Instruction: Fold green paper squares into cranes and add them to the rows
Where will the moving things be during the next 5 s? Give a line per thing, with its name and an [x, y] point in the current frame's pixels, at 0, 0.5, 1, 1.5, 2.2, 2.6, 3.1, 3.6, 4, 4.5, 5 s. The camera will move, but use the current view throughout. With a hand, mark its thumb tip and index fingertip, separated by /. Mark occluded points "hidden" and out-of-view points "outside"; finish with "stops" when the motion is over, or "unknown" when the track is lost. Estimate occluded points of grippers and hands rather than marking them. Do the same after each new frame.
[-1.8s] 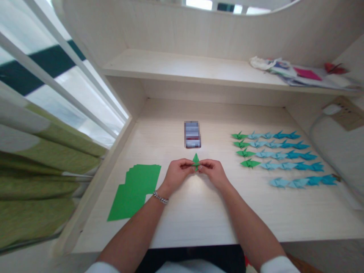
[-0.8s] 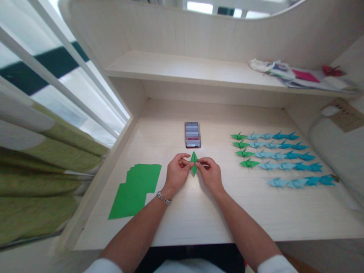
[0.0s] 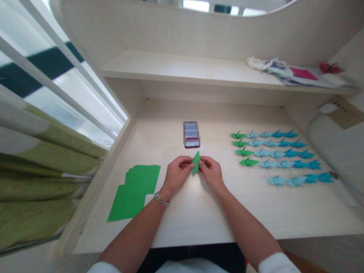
right hand: [200, 162]/[198, 159] [200, 162]/[199, 156] [200, 162]/[200, 158] [197, 166]/[198, 163] [198, 167]/[198, 161] [197, 168]/[196, 164] [196, 169]/[199, 165] [196, 167]/[201, 163] [197, 167]/[201, 159] [194, 174]/[196, 162] [196, 165]/[197, 167]

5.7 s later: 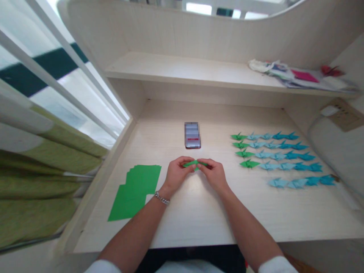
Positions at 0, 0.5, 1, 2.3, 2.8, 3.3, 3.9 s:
green folded origami paper: [195, 164] [194, 163] [195, 163] [197, 171] stops
left hand: [197, 166]/[194, 161] [196, 165]/[194, 161] [196, 165]/[193, 162] [196, 170]/[197, 169] [195, 169]/[197, 167] [197, 169]/[196, 166] [196, 170]/[195, 165]

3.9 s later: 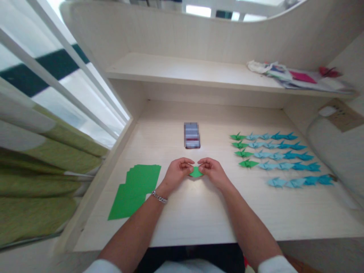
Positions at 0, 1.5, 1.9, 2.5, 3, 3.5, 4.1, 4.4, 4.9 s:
right hand: [199, 169]/[199, 164] [200, 166]/[199, 162] [199, 167]/[200, 164] [198, 167]/[199, 165] [198, 168]/[199, 165] [203, 162]/[201, 158] [198, 163]/[196, 161] [198, 165]/[196, 164] [197, 168]/[196, 166]

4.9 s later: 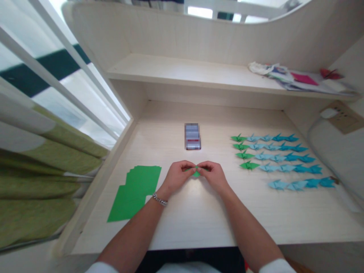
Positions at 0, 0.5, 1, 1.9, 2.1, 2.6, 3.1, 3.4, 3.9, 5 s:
green folded origami paper: [196, 172] [197, 174] [197, 173] [197, 174] [196, 175] [197, 175] [195, 176] [198, 168] [197, 166] [195, 165]
left hand: [196, 169]/[197, 168] [195, 172]/[196, 170] [196, 172]/[196, 169] [196, 171]/[194, 168] [195, 171]/[194, 168] [195, 170]/[196, 165] [194, 171]/[194, 165] [193, 164]/[191, 158] [195, 166]/[195, 164] [195, 167]/[195, 163]
right hand: [198, 170]/[197, 168] [199, 172]/[197, 169] [199, 171]/[198, 169] [199, 171]/[200, 167] [199, 172]/[198, 168] [200, 172]/[200, 169] [197, 173]/[196, 167] [201, 167]/[200, 160] [197, 171]/[196, 169] [200, 167]/[198, 164]

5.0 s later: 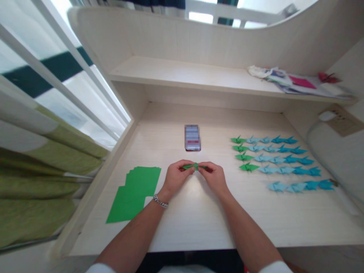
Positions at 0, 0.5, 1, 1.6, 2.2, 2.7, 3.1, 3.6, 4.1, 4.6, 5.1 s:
green folded origami paper: [195, 166] [197, 175] [196, 175] [198, 174] [196, 175] [196, 175] [196, 173] [194, 166] [194, 168] [196, 171] [197, 175]
left hand: [195, 168]/[195, 164] [196, 173]/[197, 172] [195, 173]/[196, 171] [195, 173]/[196, 170] [197, 172]/[195, 169] [195, 171]/[195, 166] [194, 170]/[193, 166] [190, 165]/[189, 162] [194, 167]/[198, 163] [196, 171]/[196, 168] [196, 173]/[197, 172]

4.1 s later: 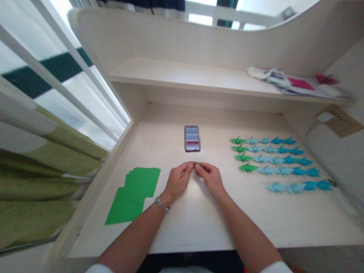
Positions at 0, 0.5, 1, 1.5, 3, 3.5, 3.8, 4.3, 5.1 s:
green folded origami paper: [194, 168] [195, 172] [197, 176] [199, 176] [198, 175] [194, 177] [194, 175] [193, 176] [195, 167]
left hand: [193, 167]/[197, 164] [196, 171]/[196, 168] [196, 174]/[196, 172] [195, 174]/[196, 172] [195, 172]/[194, 170] [195, 173]/[194, 171] [194, 170]/[196, 166] [194, 172]/[192, 167] [196, 171]/[191, 159]
right hand: [197, 167]/[195, 165] [197, 171]/[195, 171] [198, 174]/[196, 171] [198, 172]/[197, 170] [201, 169]/[199, 165] [197, 174]/[196, 175] [199, 173]/[198, 175] [196, 175]/[196, 179] [199, 168]/[197, 166]

